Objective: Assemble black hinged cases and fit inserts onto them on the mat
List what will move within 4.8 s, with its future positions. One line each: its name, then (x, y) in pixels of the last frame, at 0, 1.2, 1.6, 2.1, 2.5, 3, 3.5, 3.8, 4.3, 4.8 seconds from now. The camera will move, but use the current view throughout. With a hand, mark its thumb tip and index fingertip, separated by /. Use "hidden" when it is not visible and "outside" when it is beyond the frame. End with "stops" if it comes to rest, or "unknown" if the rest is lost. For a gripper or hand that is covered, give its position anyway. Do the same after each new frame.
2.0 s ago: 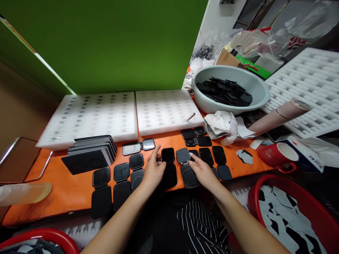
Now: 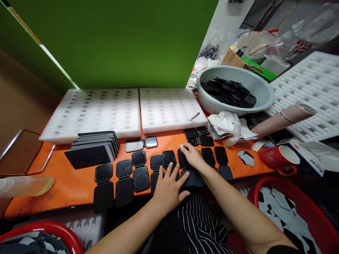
black hinged case: (156, 170) (156, 170) (156, 170) (159, 178) (152, 170) (155, 174) (158, 180) (163, 189) (156, 175) (148, 178)
black hinged case: (140, 170) (140, 170) (140, 170) (140, 170) (140, 170) (140, 170) (140, 170) (140, 170) (140, 170) (100, 175)
left hand: (189, 193)/(188, 173) (183, 194)/(184, 172) (158, 193)/(164, 174) (150, 194)/(161, 177) (140, 176)/(149, 175) (145, 179)/(153, 176) (147, 187)/(158, 182) (147, 211)/(164, 195) (144, 194)/(149, 174) (107, 175)/(108, 167)
right hand: (181, 147)/(179, 148) (207, 165)/(204, 155) (203, 166)/(199, 158) (201, 167)/(199, 159) (192, 163)/(185, 160) (178, 164)/(172, 162) (172, 164)/(172, 166) (164, 169)/(161, 166) (154, 159)/(154, 154) (157, 196)/(142, 199)

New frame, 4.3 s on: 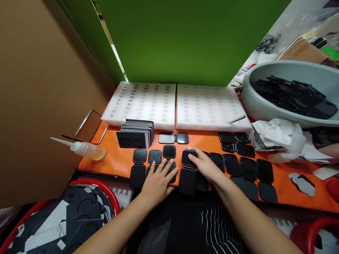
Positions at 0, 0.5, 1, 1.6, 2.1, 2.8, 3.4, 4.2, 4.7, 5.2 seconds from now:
black hinged case: (188, 171) (181, 171) (187, 166) stops
black hinged case: (169, 161) (154, 157) (160, 159) (171, 168) (174, 167) (170, 166) stops
left hand: (172, 185)/(179, 168) (148, 159)/(148, 152) (150, 154)/(150, 153) (174, 154)/(171, 148) (169, 147)/(174, 147) (168, 148)/(173, 144) (196, 186)/(198, 165) (210, 186)/(210, 166) (247, 199)/(245, 174) (242, 199)/(245, 179)
right hand: (188, 154)/(186, 150) (187, 191)/(174, 189) (187, 178)/(179, 169) (183, 186)/(182, 169) (191, 189)/(184, 172) (191, 190)/(184, 173) (197, 188)/(197, 168) (204, 180)/(208, 162) (252, 178)/(244, 166) (252, 181)/(243, 167)

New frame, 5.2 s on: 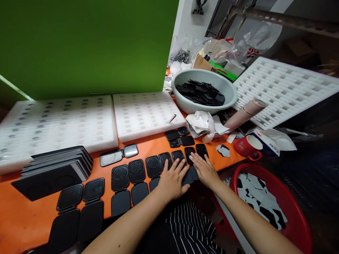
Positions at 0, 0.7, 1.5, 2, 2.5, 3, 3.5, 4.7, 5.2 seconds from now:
small white glue bottle: (208, 138) (208, 138) (214, 140) (208, 139) (208, 138) (208, 137) hidden (205, 144) (196, 141)
left hand: (191, 185)/(190, 166) (191, 182)/(189, 164) (210, 187)/(212, 170) (207, 185)/(210, 169) unknown
right hand: (196, 165)/(188, 157) (203, 156)/(199, 149) (212, 135)/(213, 136) (204, 135)/(204, 135) (205, 134)/(204, 134) (207, 133)/(207, 134) unknown

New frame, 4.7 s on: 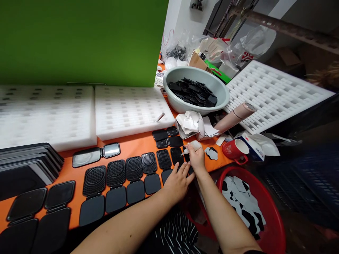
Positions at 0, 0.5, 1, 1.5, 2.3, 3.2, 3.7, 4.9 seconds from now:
small white glue bottle: (192, 147) (183, 143) (182, 144) (176, 147) (169, 142) (160, 150) (152, 146) (150, 145)
left hand: (190, 184)/(195, 171) (189, 184)/(192, 172) (190, 185)/(192, 173) (189, 184)/(193, 173) (191, 187)/(196, 172) (155, 194)/(157, 177) stops
right hand: (189, 143)/(189, 145) (180, 138)/(180, 141) (180, 140)/(178, 143) (171, 145)/(174, 146) (164, 138)/(167, 139) (153, 149)/(156, 149) (146, 142)/(150, 144) (143, 142)/(147, 144)

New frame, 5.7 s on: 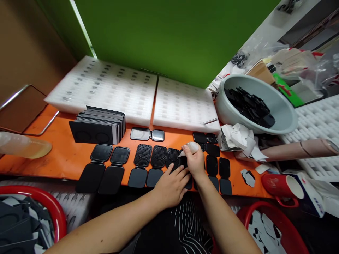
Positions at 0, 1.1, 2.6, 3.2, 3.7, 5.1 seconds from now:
black hinged case: (115, 169) (115, 169) (115, 169) (115, 169) (115, 169) (121, 161)
small white glue bottle: (191, 148) (186, 144) (162, 142) (157, 139) hidden (153, 139)
left hand: (189, 190)/(192, 174) (186, 193)/(188, 177) (159, 178)/(163, 170) (159, 179)/(163, 170) (159, 179)/(162, 170) (120, 182)/(126, 165)
right hand: (185, 145)/(187, 146) (184, 137)/(183, 142) (159, 136)/(158, 141) (152, 134)/(152, 139) unknown

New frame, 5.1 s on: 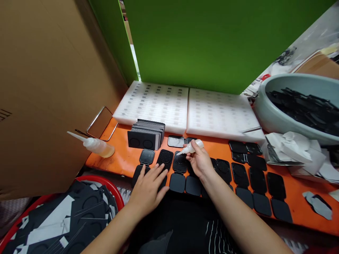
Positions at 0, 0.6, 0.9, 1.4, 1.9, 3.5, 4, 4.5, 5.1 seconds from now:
small white glue bottle: (192, 147) (170, 142) (172, 141) (179, 149) (188, 146) (213, 137) stops
thin metal ring: hidden hidden hidden hidden hidden hidden (183, 99) (176, 133) (165, 156)
thin metal ring: hidden hidden hidden hidden hidden hidden hidden (169, 87) (163, 181)
left hand: (165, 184)/(168, 169) (167, 191)/(169, 171) (167, 191)/(169, 171) (166, 191)/(169, 170) (164, 189)/(169, 170) (162, 99)/(164, 100) (168, 94)/(168, 94) (169, 85)/(167, 87) (162, 175)/(168, 173)
right hand: (191, 140)/(190, 144) (165, 140)/(167, 140) (166, 139)/(169, 138) (173, 147)/(175, 147) (187, 141)/(186, 144) (177, 83)/(179, 86) (184, 93)/(187, 93) (179, 127)/(179, 132) (168, 150)/(168, 154)

